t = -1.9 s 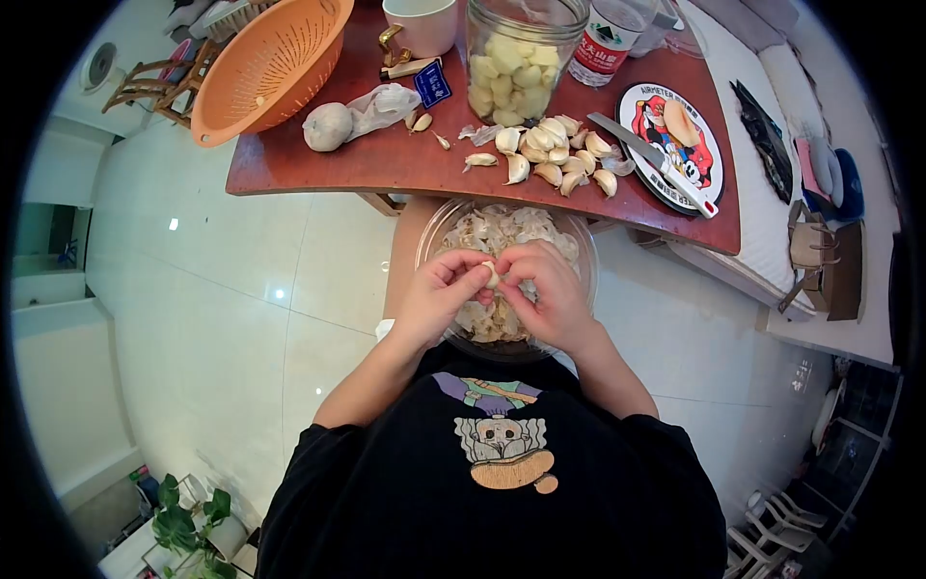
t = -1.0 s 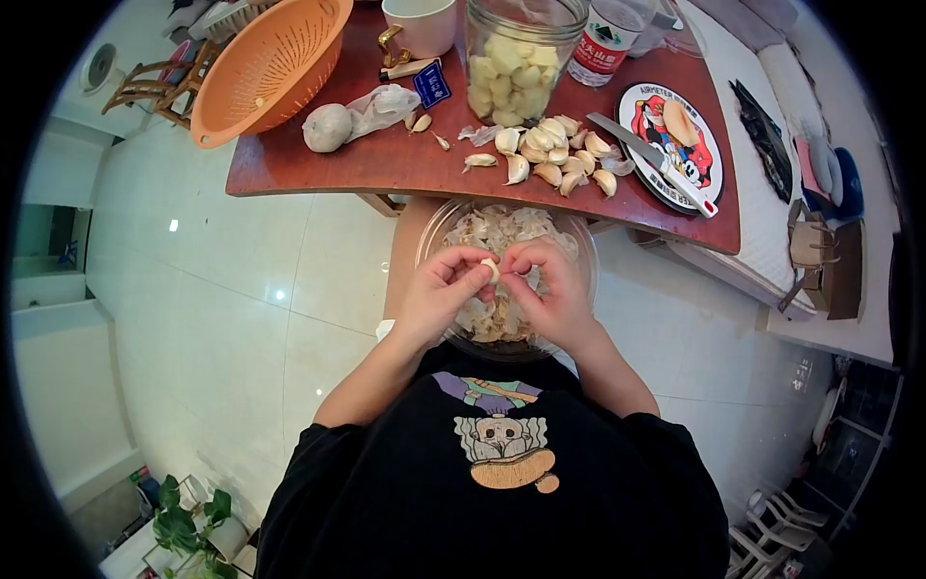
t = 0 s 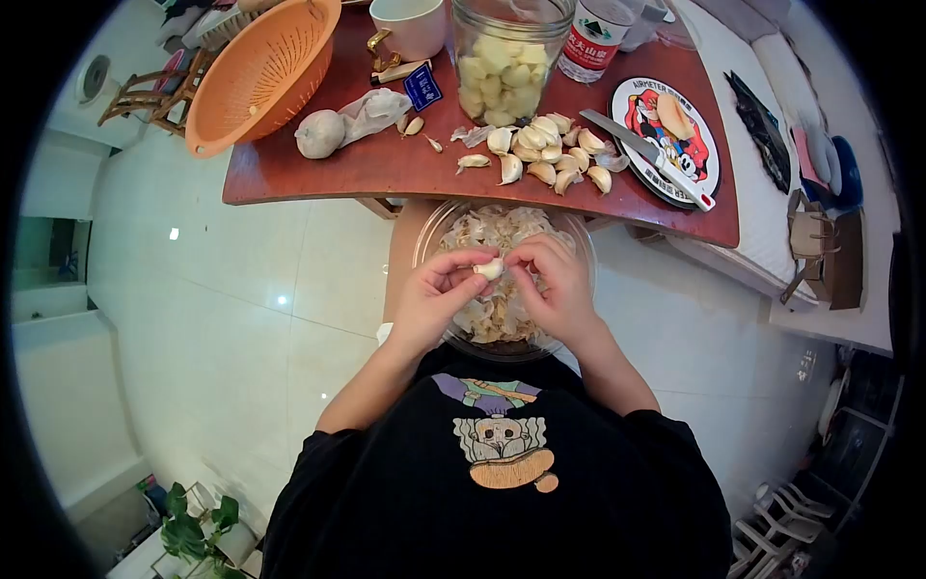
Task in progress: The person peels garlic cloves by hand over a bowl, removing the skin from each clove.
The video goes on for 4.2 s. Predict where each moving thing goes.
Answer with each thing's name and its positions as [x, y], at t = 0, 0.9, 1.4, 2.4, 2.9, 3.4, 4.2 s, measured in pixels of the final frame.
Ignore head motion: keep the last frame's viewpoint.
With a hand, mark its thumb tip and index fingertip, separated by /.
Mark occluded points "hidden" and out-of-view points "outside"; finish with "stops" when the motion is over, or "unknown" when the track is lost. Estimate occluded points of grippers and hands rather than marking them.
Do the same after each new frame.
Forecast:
garlic clove: [491, 269] [489, 274] [488, 270] [494, 276] [494, 274] [461, 266] hidden
left hand: [480, 277]/[488, 255] [488, 284]/[492, 261] [486, 282]/[490, 261] [489, 289]/[487, 267] [487, 290]/[488, 267] [452, 262]/[452, 254] [458, 272]/[456, 268]
right hand: [515, 271]/[514, 261] [506, 274]/[509, 267] [506, 275]/[509, 265] [517, 272]/[524, 265] [506, 268]/[512, 273] [520, 260]/[527, 261] [475, 144]/[460, 121]

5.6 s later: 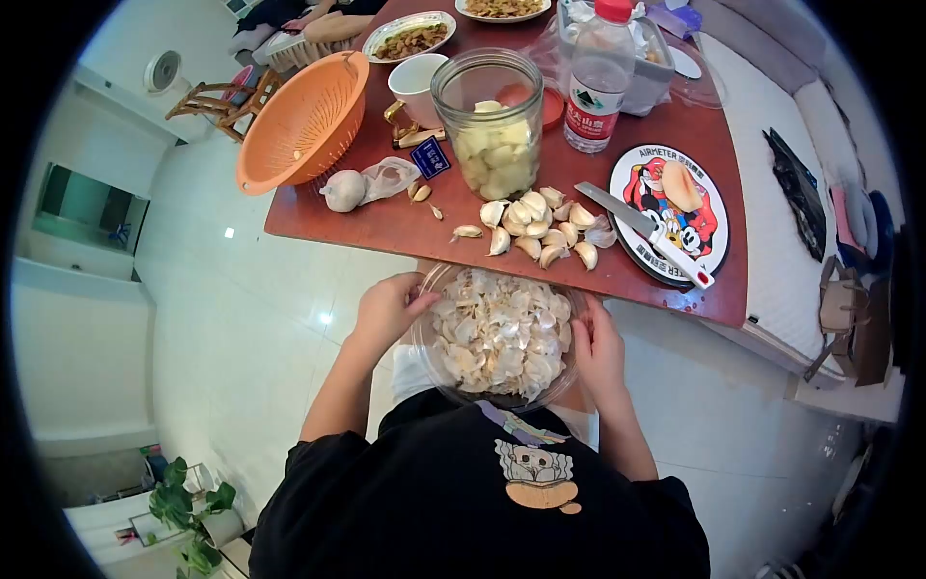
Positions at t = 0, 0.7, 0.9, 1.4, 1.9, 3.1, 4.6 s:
garlic clove: hidden hidden [448, 287] [418, 318] [454, 338] [467, 349] [443, 352]
clear bowl of garlic skins: [499, 333] [479, 336] stops
tiny thin garlic clove: [435, 211] [417, 265] [412, 281] hidden hidden hidden hidden
left hand: [435, 298]/[423, 288] [442, 232]/[441, 223] [445, 288]/[445, 281] [419, 310]/[431, 295] [452, 350]/[452, 321] [456, 347]/[463, 334] [445, 363]/[443, 339]
right hand: [577, 322]/[587, 294] [619, 277]/[620, 258] [614, 243]/[614, 233] [493, 346]/[490, 322] [464, 355]/[465, 336] [472, 342]/[472, 349] [448, 366]/[454, 352]

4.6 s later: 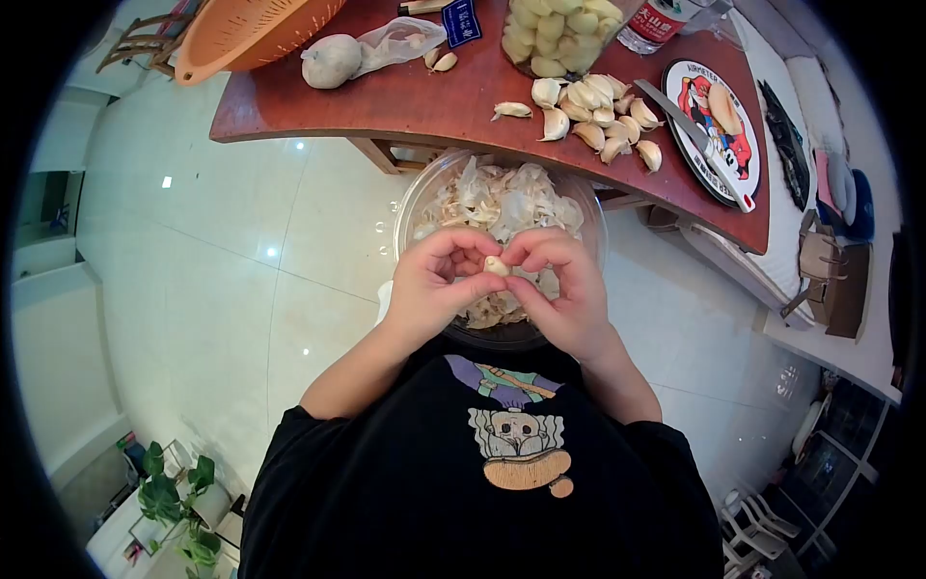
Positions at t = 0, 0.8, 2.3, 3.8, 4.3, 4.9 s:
garlic clove: [496, 266] [493, 255] [502, 255] [500, 246] [502, 246] [517, 253]
left hand: [498, 282]/[493, 248] [482, 255]/[482, 233] [495, 274]/[491, 242] [500, 267]/[492, 229] [507, 267]/[495, 238] [513, 272]/[508, 250]
right hand: [503, 285]/[522, 265] [509, 286]/[531, 273] [523, 254]/[526, 240] [525, 260]/[533, 242] [534, 253]/[543, 246] [543, 256]/[552, 249]

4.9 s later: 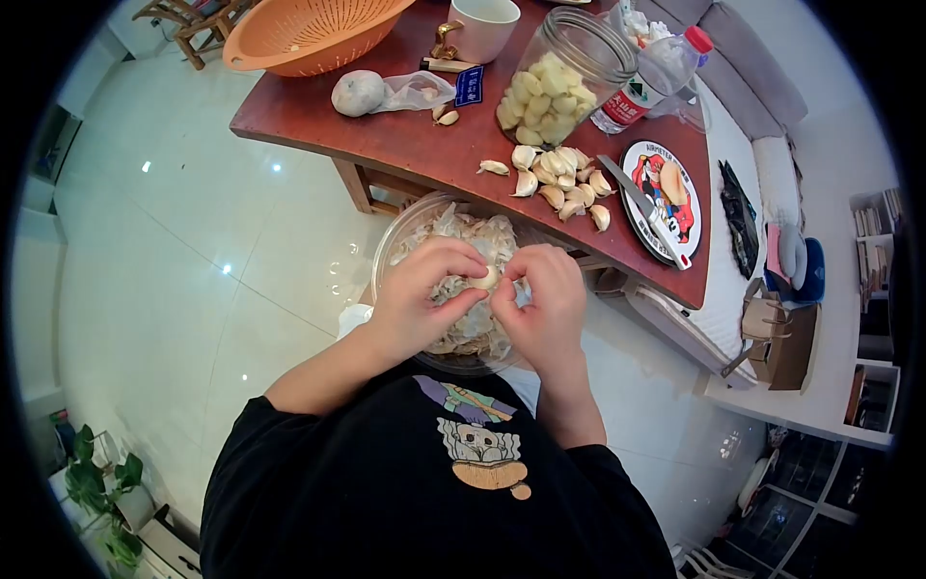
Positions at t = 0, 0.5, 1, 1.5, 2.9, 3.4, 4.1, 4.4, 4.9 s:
garlic clove: [485, 278] [481, 275] [465, 272] [469, 277] [472, 282] [475, 282] [461, 267] [462, 275] [470, 288]
left hand: [478, 294]/[479, 273] [467, 291]/[466, 260] [455, 286]/[456, 258] [464, 295]/[462, 253] [470, 298]/[470, 261] [461, 291]/[466, 256] [443, 272]/[449, 253] [448, 287]/[444, 262] [457, 298]/[461, 282]
right hand: [504, 284]/[513, 277] [516, 281]/[526, 274] [493, 278]/[495, 269] [485, 289]/[495, 279] [489, 288]/[497, 281] [496, 290]/[506, 284] [497, 288]/[507, 284] [479, 293]/[483, 282] [488, 296]/[495, 287]

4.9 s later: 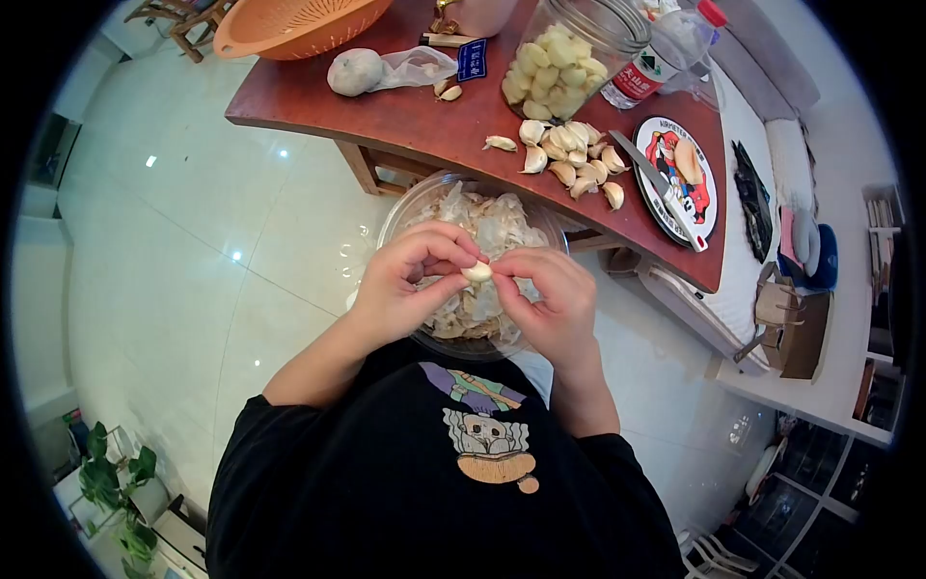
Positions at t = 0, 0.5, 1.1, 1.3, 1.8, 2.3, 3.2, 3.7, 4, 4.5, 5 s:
garlic clove: [476, 271] [481, 279] [463, 246] [446, 229] [588, 30] hidden hidden hidden hidden hidden hidden
garlic clove: [613, 194] [613, 194] [613, 194] [613, 194] [613, 194] [613, 194] [619, 206] [487, 253] [474, 267] [476, 266] [459, 245]
left hand: [463, 281]/[467, 265] [463, 288]/[467, 267] [442, 246]/[453, 232] [414, 220]/[445, 225] [575, 53]/[569, 17] outside [493, 270]/[509, 246] [482, 260]/[499, 238] [484, 279]/[489, 266] [470, 261]/[476, 262] [465, 259]/[471, 231]
right hand: [496, 279]/[503, 269] [501, 279]/[505, 270] [506, 268]/[507, 261] [498, 277]/[498, 271] [501, 286]/[500, 272] [512, 283]/[516, 273] [612, 210]/[631, 195] [500, 261]/[510, 242] [491, 280]/[499, 266] [483, 290]/[495, 280] [492, 264]/[495, 250]

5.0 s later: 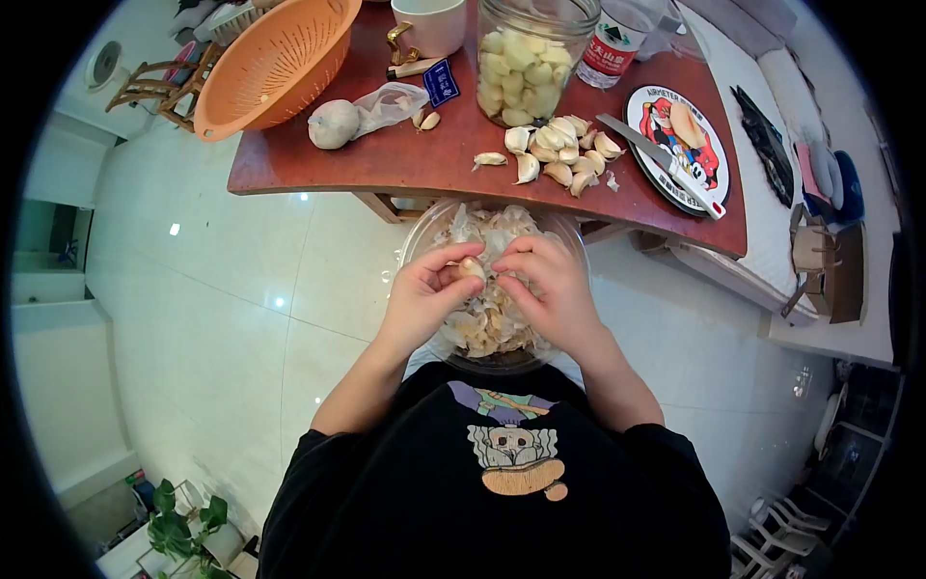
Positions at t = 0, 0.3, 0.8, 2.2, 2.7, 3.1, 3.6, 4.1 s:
garlic clove: [470, 269] [483, 278] [473, 268] [471, 262] [483, 275] [465, 257] [483, 272] [489, 278]
left hand: [477, 283]/[478, 254] [486, 288]/[486, 266] [478, 282]/[472, 250] [474, 280]/[471, 250] [477, 284]/[486, 260] [461, 269]/[469, 242] [477, 278]/[481, 256] [483, 281]/[489, 262]
right hand: [504, 283]/[503, 269] [499, 285]/[504, 276] [522, 261]/[529, 258] [520, 267]/[523, 259] [504, 274]/[511, 273] [508, 280]/[511, 266] [499, 293]/[506, 282] [505, 289]/[511, 280]

